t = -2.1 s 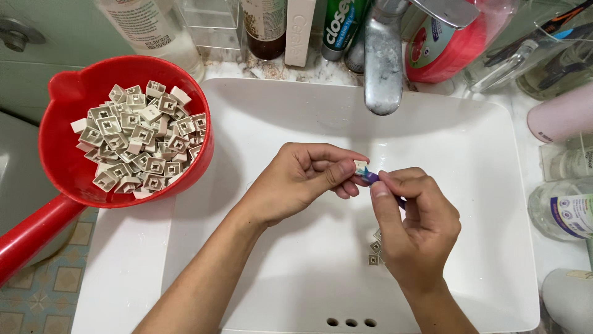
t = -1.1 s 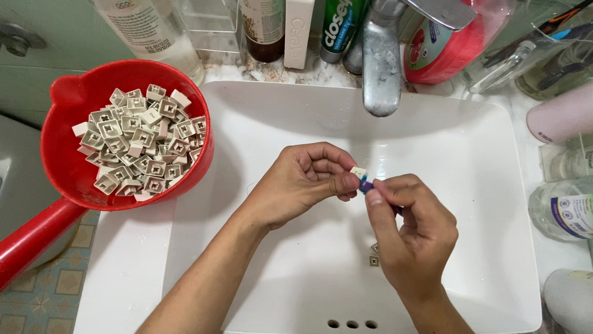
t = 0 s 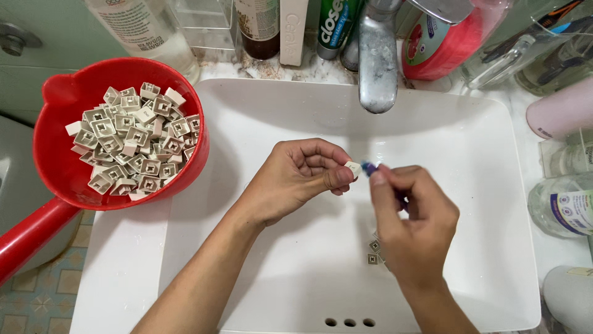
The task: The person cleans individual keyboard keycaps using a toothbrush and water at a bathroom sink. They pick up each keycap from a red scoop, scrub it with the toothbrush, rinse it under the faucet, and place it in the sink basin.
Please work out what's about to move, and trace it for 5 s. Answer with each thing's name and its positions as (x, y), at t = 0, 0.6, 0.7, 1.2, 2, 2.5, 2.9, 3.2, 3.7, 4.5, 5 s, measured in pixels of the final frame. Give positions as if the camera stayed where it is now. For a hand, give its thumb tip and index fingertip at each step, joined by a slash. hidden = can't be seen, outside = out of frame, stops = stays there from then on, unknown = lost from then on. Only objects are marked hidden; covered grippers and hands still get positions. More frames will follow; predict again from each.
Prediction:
purple toothbrush: (386, 182) (378, 174) (380, 174) (370, 167) (371, 166) (382, 181) (377, 174) (407, 163) (432, 154) (462, 141) (451, 138)
cream keycap: (353, 170) (357, 174) (358, 172) (354, 160) (354, 156) (351, 155) (356, 164) (350, 155) (130, 92) hidden hidden
left hand: (352, 173)/(348, 166) (359, 186)/(353, 168) (361, 185)/(355, 166) (356, 168)/(364, 152) (348, 153)/(360, 146) (339, 145)/(364, 149) (350, 153)/(370, 161) (352, 170)/(352, 144) (120, 93)/(121, 79) (384, 245)/(380, 220) (354, 231)/(357, 205)
right hand: (381, 178)/(379, 190) (380, 183)/(381, 185) (382, 183)/(385, 189) (372, 180)/(375, 179) (372, 180)/(373, 176) (383, 186)/(385, 184) (378, 180)/(379, 181) (411, 168)/(413, 166) (434, 153)/(435, 148) (466, 151)/(469, 141) (456, 151)/(457, 140)

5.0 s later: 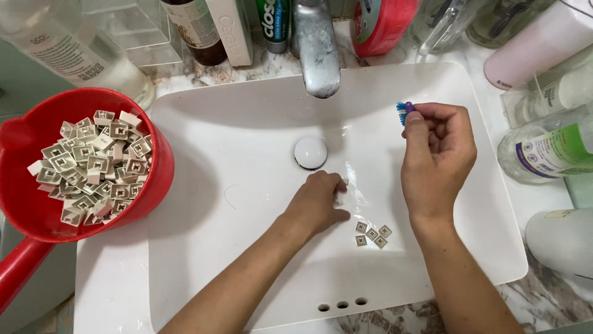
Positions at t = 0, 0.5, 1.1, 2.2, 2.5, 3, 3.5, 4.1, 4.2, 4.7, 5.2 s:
purple toothbrush: (410, 110) (401, 108) (366, 141) (352, 146) (383, 181) (368, 186) (367, 188) (360, 192) (367, 189) (367, 186) (360, 201)
cream keycap: hidden hidden (325, 183) (317, 174) (309, 176) (307, 181) (310, 177) stops
left hand: (342, 217)/(341, 191) (334, 191)/(338, 184) (329, 198)/(318, 158) (328, 190)/(324, 164) (322, 188)/(313, 167) (321, 191)/(319, 168) (323, 190)/(321, 169) (326, 192)/(300, 190) (324, 190)/(306, 186) (326, 188)/(306, 184) (324, 195)/(306, 188)
right hand: (416, 121)/(416, 111) (406, 116)/(405, 108) (375, 137)/(367, 135) (360, 154)/(360, 146) (333, 168)/(340, 167) (313, 182)/(319, 182) (310, 186)/(314, 184) (311, 181)/(317, 179) (325, 170)/(328, 168) (333, 166)/(337, 166) (309, 188)/(315, 187)

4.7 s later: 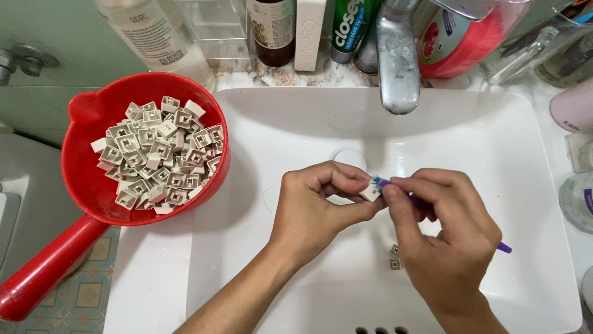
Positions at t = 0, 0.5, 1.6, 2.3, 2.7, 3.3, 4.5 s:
purple toothbrush: (431, 209) (422, 224) (423, 208) (427, 204) (426, 204) (440, 205) (452, 200)
left hand: (380, 204)/(359, 197) (375, 210)/(358, 201) (382, 217)/(371, 194) (380, 215)/(372, 194) (379, 211)/(379, 189) (380, 214)/(383, 198) (370, 209)/(368, 189)
right hand: (394, 183)/(399, 183) (366, 202)/(373, 201) (366, 204)/(368, 204) (393, 195)/(392, 197) (394, 196)/(396, 195) (390, 193)/(392, 195) (413, 179)/(414, 185)

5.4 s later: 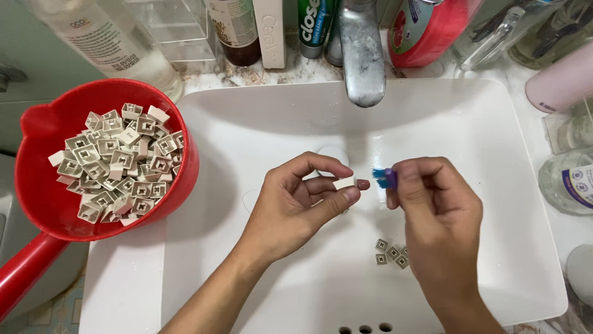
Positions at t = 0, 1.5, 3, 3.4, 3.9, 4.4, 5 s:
purple toothbrush: (394, 180) (373, 197) (413, 201) (404, 195) (378, 185) (387, 173) (437, 166)
cream keycap: (345, 184) (346, 192) (348, 191) (334, 164) (349, 179) (342, 179) (334, 165)
left hand: (355, 195)/(347, 180) (360, 201)/(357, 188) (360, 202)/(344, 196) (328, 169)/(340, 157) (349, 186)/(349, 182) (350, 189)/(351, 169) (339, 174)/(344, 160)
right hand: (405, 168)/(395, 182) (372, 187)/(379, 202) (367, 181)/(386, 206) (388, 181)/(395, 194) (390, 175)/(393, 186) (395, 159)/(396, 173) (446, 106)/(431, 88)

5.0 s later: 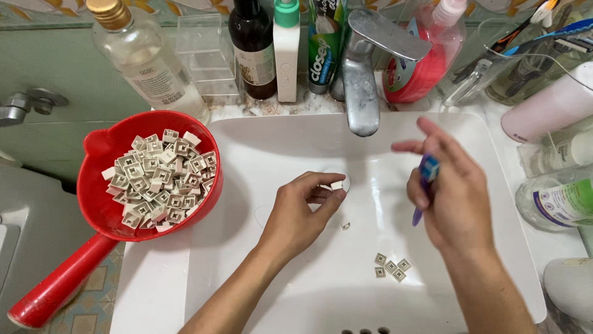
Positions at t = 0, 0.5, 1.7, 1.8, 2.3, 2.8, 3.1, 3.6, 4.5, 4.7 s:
purple toothbrush: (424, 187) (426, 91) (428, 203) (422, 219) (397, 222) (376, 211) (392, 215) (373, 185) (369, 188) (370, 191)
cream keycap: (337, 185) (343, 162) (322, 224) hidden hidden hidden hidden hidden hidden hidden
cream keycap: (346, 225) (346, 225) (346, 225) (346, 225) (349, 212) (352, 198) (355, 201) (341, 191) (343, 184) (342, 183)
chrome faucet lever: (387, 36) (379, 25) (390, 39) stops
left hand: (341, 193)/(346, 181) (347, 168)/(349, 159) (331, 242)/(322, 220) (287, 242)/(299, 245) (283, 288)/(303, 269) (177, 166)/(172, 147) (364, 216)/(355, 181) (347, 200)/(341, 172) (343, 195)/(336, 157) (342, 193)/(338, 161)
right hand: (429, 138)/(418, 122) (419, 11)/(423, 48) (373, 180)/(375, 181) (361, 224)/(364, 216) (354, 230)/(356, 229) (356, 194)/(353, 200) (360, 195)/(362, 202) (375, 174)/(371, 186) (367, 179)/(369, 191) (360, 180)/(361, 195)

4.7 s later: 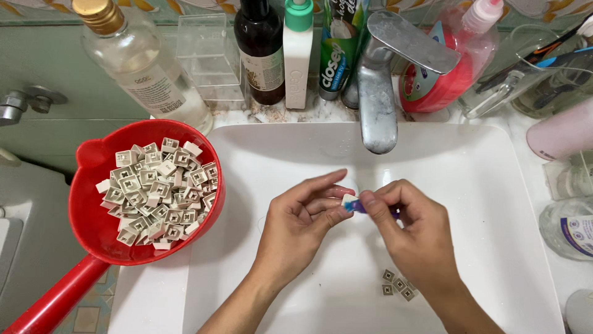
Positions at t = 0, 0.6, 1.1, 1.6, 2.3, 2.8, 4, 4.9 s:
purple toothbrush: (378, 209) (389, 203) (403, 203) (447, 193) (453, 201) (401, 199) (417, 207) (395, 208)
cream keycap: (348, 200) (346, 199) (348, 201) (309, 187) hidden hidden hidden hidden
cream keycap: (388, 276) (388, 276) (388, 276) (388, 276) (377, 236) (367, 204) (370, 203) (370, 193)
left hand: (348, 211)/(345, 174) (338, 203)/(350, 194) (339, 207)/(350, 195) (307, 205)/(308, 172) (363, 282)/(380, 283) (366, 214)/(367, 187) (369, 215)/(379, 191) (365, 203)/(368, 186)
right hand: (368, 196)/(368, 212) (374, 190)/(377, 206) (374, 189)/(379, 204) (416, 165)/(423, 189) (410, 170)/(413, 182) (404, 180)/(405, 196) (386, 188)/(394, 205) (386, 183)/(393, 206)

